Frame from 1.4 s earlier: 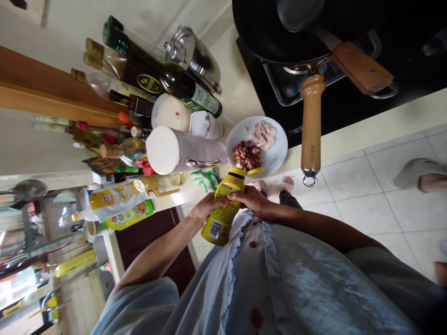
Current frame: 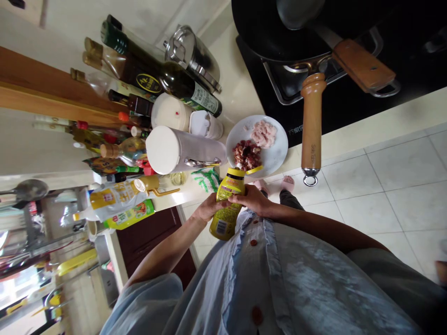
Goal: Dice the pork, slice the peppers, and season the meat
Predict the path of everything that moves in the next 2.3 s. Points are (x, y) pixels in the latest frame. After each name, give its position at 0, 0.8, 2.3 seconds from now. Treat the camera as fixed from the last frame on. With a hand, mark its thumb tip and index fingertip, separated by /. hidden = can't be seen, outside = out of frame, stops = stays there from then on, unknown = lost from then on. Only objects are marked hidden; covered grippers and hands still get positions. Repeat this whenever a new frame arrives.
yellow seasoning bottle: (228, 204) (217, 219) hidden
left hand: (231, 206)/(234, 201) (234, 225)/(228, 217) unknown
right hand: (228, 200)/(228, 195) (204, 234)/(190, 205) (242, 167)/(238, 158)

